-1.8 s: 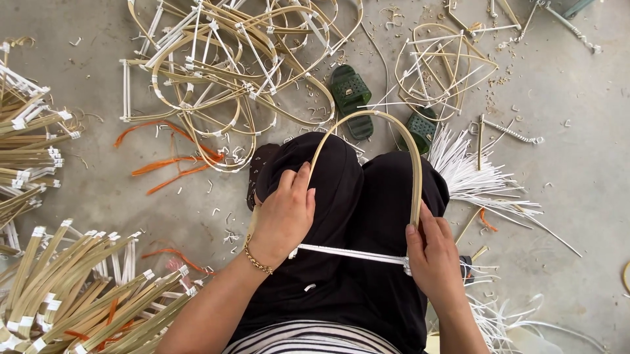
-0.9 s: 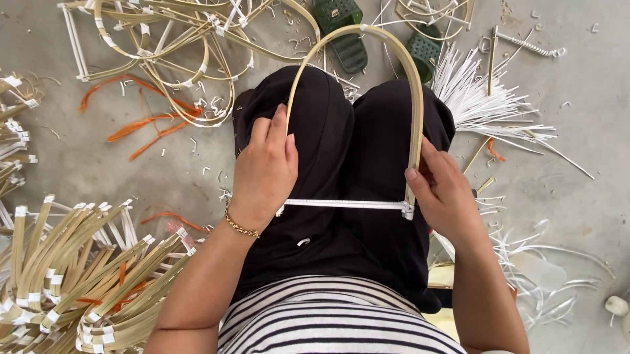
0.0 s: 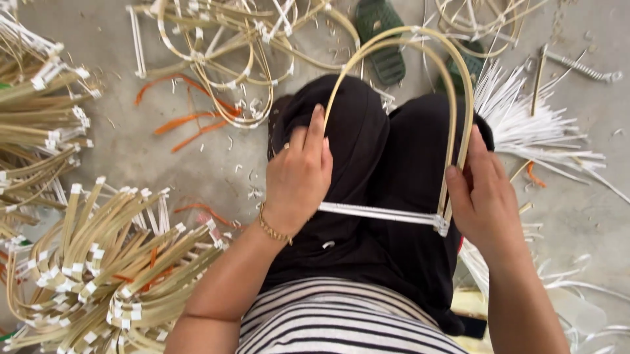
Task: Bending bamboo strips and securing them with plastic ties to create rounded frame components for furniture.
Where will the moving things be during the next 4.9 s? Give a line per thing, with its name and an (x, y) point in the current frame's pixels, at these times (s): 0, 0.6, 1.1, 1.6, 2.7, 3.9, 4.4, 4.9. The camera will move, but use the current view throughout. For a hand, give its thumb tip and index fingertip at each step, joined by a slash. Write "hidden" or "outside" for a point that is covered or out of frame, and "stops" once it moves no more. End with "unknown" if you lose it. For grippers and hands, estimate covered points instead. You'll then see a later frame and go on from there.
arched bamboo frame with white crossbars: (411, 33) (409, 47) (408, 43) (410, 47) (413, 50) (476, 103) (469, 54) (413, 15)
left hand: (327, 141)/(320, 104) (340, 156)/(330, 120) (330, 140)/(326, 108) (331, 143)/(327, 112) (328, 140)/(328, 107) (324, 132)/(325, 108) (315, 124)/(318, 102) (316, 129)/(319, 106)
right hand: (452, 169)/(476, 124) (462, 187)/(481, 145) (447, 187)/(470, 145) (445, 184)/(465, 142) (437, 191)/(469, 148) (439, 195)/(440, 176) (443, 195)/(440, 184) (444, 199)/(441, 184)

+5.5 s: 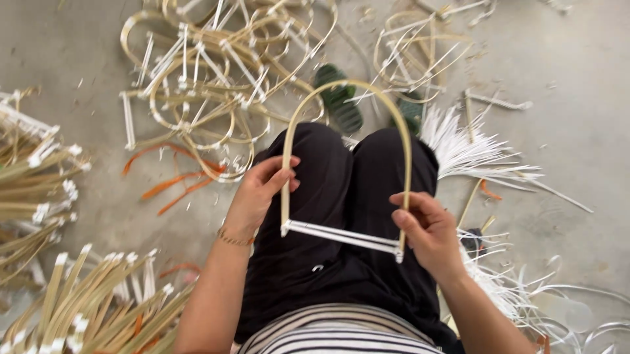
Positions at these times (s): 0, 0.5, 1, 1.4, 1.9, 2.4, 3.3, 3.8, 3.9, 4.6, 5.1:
arched bamboo frame with white crossbars: (348, 83) (399, 55) (396, 100) (364, 194) (363, 184) (371, 178) (374, 170) (378, 169) (376, 170) (389, 169) (386, 165)
left hand: (288, 172)/(295, 163) (298, 171)/(308, 152) (321, 151)/(327, 133) (308, 175)/(314, 159) (308, 181)/(309, 168) (313, 183)/(315, 167) (353, 183)/(359, 152) (356, 182)/(359, 151) (358, 183)/(360, 153) (374, 178)/(376, 154) (366, 171)/(369, 149)
right hand: (396, 214)/(393, 203) (438, 222)/(432, 204) (428, 182)/(435, 167) (410, 193)/(410, 179) (402, 196)/(403, 183) (401, 194)/(411, 176) (391, 174)/(411, 170) (391, 171)/(411, 170) (391, 171)/(411, 170) (389, 178)/(384, 182) (420, 225)/(425, 224)

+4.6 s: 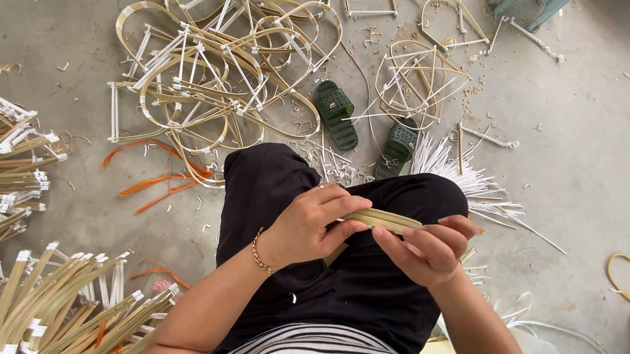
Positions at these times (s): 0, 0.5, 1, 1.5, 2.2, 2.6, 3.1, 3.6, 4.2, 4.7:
arched bamboo frame with white crossbars: (380, 219) (378, 216) (321, 251) (364, 254) (378, 216) (365, 221) (373, 220) (372, 213) stops
white plastic tie strip: hidden hidden hidden hidden hidden (258, 189) (274, 180) (589, 158) (303, 258) (304, 258)
left hand: (363, 228)/(368, 203) (356, 219)/(362, 198) (290, 231)/(298, 210) (309, 231)/(313, 207) (359, 222)/(362, 195) (354, 225)/(358, 203) (357, 225)/(357, 204) (356, 219)/(361, 198) stops
right hand: (379, 226)/(374, 233) (404, 276)/(409, 277) (422, 242)/(420, 244) (424, 205)/(426, 207) (478, 85)/(495, 69) (454, 151)/(440, 142) (524, 140)/(519, 134) (478, 221)/(496, 218) (370, 225)/(369, 238) (367, 227)/(366, 237)

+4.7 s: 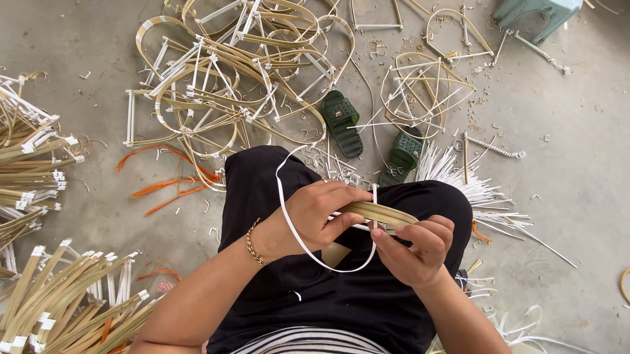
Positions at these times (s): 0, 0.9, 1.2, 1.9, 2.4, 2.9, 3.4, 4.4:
arched bamboo frame with white crossbars: (374, 211) (382, 223) (384, 227) (375, 221) (378, 226) (376, 233) (379, 233) (377, 238)
white plastic tie strip: (310, 254) (403, 121) (373, 222) (350, 245) (387, 311) (370, 131) (406, 184) (377, 132)
left hand: (361, 219)/(370, 194) (360, 227)/(377, 208) (372, 223)/(374, 215) (376, 213)/(368, 225) (372, 235)/(383, 217) (366, 255)/(377, 222) (368, 246)/(382, 225) (369, 257)/(381, 232)
right hand: (372, 226)/(371, 234) (387, 183)/(391, 184) (366, 205)/(362, 212) (365, 244)/(370, 242) (361, 294)/(375, 277) (385, 179)/(383, 192) (413, 169)/(420, 172) (381, 188)/(379, 197)

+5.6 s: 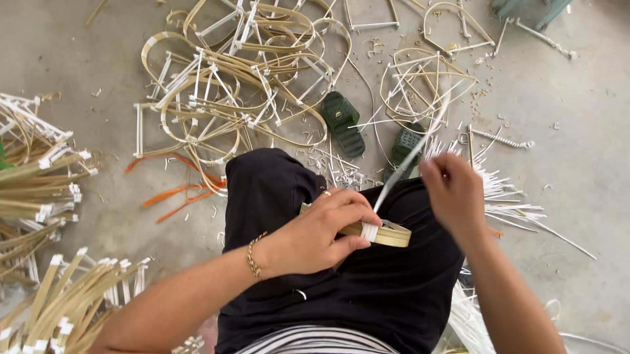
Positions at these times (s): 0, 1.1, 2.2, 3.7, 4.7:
white plastic tie strip: (411, 157) (367, 261) (335, 267) (407, 298) (468, 214)
left hand: (366, 242)/(378, 222) (368, 242)/(373, 222) (355, 235)/(365, 216) (370, 243)/(379, 219) (387, 249)/(381, 223)
right hand: (425, 163)/(431, 169) (392, 242)/(398, 240) (361, 249)/(356, 247) (383, 270)/(384, 264) (529, 169)/(533, 156)

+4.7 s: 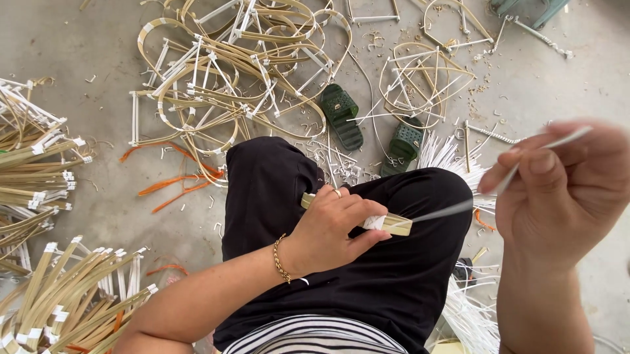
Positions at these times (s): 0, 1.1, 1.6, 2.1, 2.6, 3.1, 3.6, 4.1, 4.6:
arched bamboo frame with white crossbars: (375, 222) (372, 224) (369, 225) (368, 226) (364, 225) (369, 227) (373, 222) (376, 224) (370, 209)
white plastic tie strip: (468, 205) (454, 208) (419, 213) (413, 203) (410, 199) (407, 198) (377, 191) (364, 275) (440, 211)
left hand: (386, 240)/(380, 215) (386, 241)/(365, 212) (387, 244)/(367, 213) (388, 247)/(365, 214) (385, 239)/(361, 208) (378, 234)/(362, 207) (377, 226)/(359, 201) (377, 211)/(368, 199) (381, 249)/(368, 225)
right hand: (528, 161)/(532, 148) (465, 158)/(456, 152) (388, 210)/(390, 193) (377, 216)/(379, 202) (378, 215)/(380, 210) (379, 207)/(381, 200) (373, 250)/(370, 244) (372, 244)/(377, 240) (401, 214)/(401, 210)

